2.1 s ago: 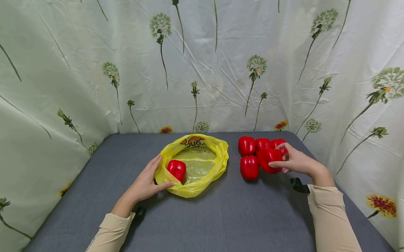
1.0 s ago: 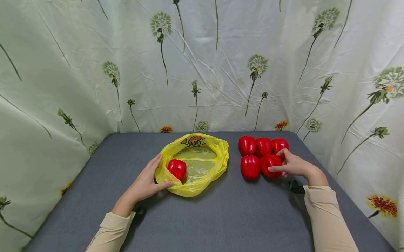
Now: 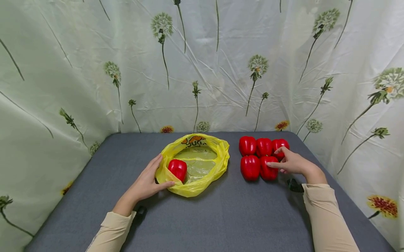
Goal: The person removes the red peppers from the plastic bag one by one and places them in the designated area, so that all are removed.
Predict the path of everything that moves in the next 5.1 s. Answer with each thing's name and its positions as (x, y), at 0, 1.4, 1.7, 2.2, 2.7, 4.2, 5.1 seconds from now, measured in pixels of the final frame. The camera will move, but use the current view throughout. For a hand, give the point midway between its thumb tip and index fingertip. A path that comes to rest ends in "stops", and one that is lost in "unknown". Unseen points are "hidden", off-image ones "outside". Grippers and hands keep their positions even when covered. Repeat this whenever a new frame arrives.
right hand: (271, 161) (246, 130) (235, 130) (216, 132) (206, 137) (176, 159) (174, 165)

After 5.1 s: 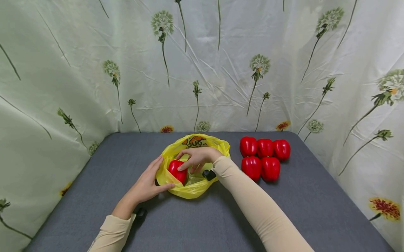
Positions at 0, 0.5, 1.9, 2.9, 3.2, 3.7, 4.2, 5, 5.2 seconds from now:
red bell pepper: (178, 172) (178, 171) (186, 165) (189, 164) (196, 157) (215, 153) (237, 155) (264, 155) (269, 156)
right hand: (175, 166) (175, 167) (181, 160) (184, 157) (191, 151) (211, 146) (233, 148) (262, 149) (268, 151)

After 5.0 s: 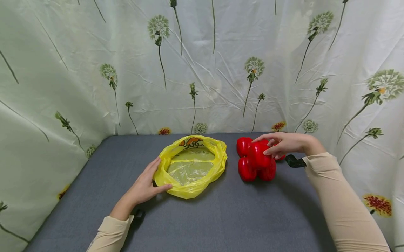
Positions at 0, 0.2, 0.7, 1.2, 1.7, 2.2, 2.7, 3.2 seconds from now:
red bell pepper: (259, 155) (265, 155) (277, 159) (281, 159) (286, 160) (289, 163) (288, 166) (286, 170)
right hand: (258, 149) (263, 150) (275, 152) (280, 152) (286, 152) (289, 156) (287, 160) (284, 163)

